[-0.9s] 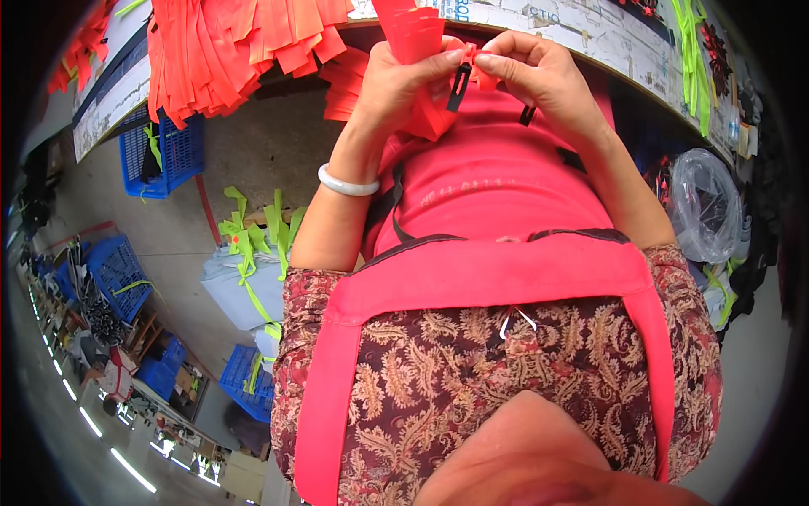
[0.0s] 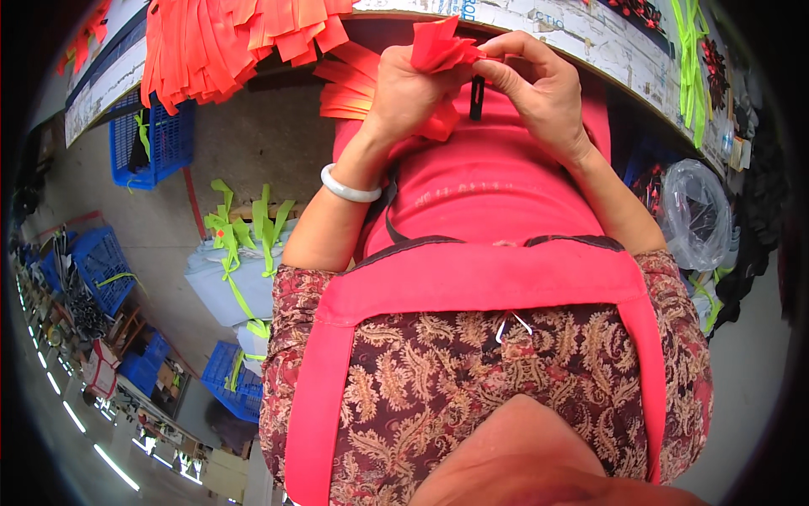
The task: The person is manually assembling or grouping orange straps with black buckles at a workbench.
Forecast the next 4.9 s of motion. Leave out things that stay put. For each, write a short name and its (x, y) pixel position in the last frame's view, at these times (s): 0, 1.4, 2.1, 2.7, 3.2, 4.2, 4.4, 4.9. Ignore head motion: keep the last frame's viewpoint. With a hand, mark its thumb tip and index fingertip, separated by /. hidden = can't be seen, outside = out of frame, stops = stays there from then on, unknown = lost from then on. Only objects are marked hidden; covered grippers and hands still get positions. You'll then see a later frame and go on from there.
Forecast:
bundle of orange straps: (427, 66) (411, 62) (349, 113) (382, 56) (351, 50) (373, 43) (382, 49) (396, 55)
single orange strap: (473, 54) (476, 67) outside outside outside hidden hidden hidden
black buckle with red tip: (477, 95) (458, 92) outside hidden hidden hidden hidden hidden
single orange strap: hidden hidden hidden hidden (404, 32) (423, 67) (425, 80) (434, 77)
black buckle with red tip: hidden hidden outside outside (430, 12) (461, 85) (482, 76) (483, 85)
left hand: (470, 67)/(472, 65) (461, 64)/(463, 59) (410, 82)/(408, 74) (437, 53)/(433, 50) (389, 27)/(408, 36) (418, 39)/(426, 54) (427, 51)/(437, 57) (439, 55)/(449, 61)
right hand: (481, 68)/(480, 55) (471, 80)/(472, 69) unknown

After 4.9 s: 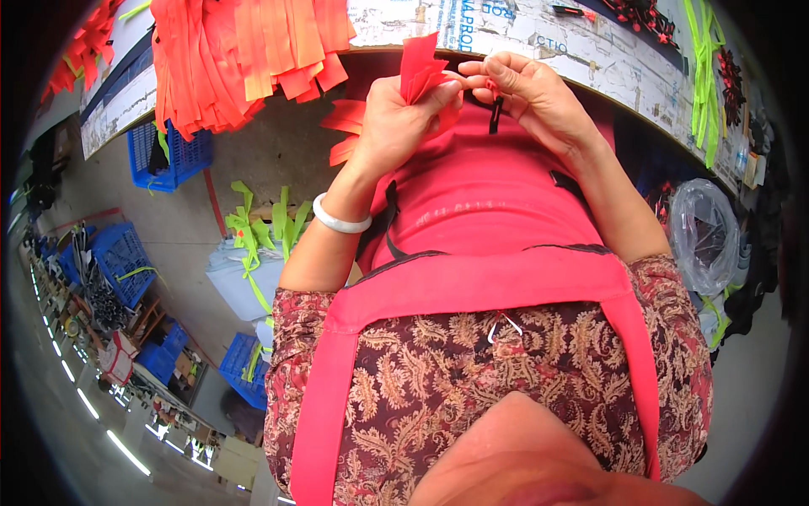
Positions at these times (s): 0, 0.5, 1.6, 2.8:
bundle of orange straps: (417, 83) (426, 90) (429, 95) (387, 82)
single orange strap: (451, 104) (458, 103) (462, 91) (432, 81)
black buckle with red tip: (496, 110) (503, 137) (506, 117) (464, 117)
left hand: (456, 84)/(464, 88) (461, 91)/(468, 90) (463, 98)/(468, 94) (433, 88)/(438, 81)
right hand: (492, 68)/(468, 69) (491, 97)/(476, 94) (487, 86)/(478, 88) (476, 78)/(465, 77)

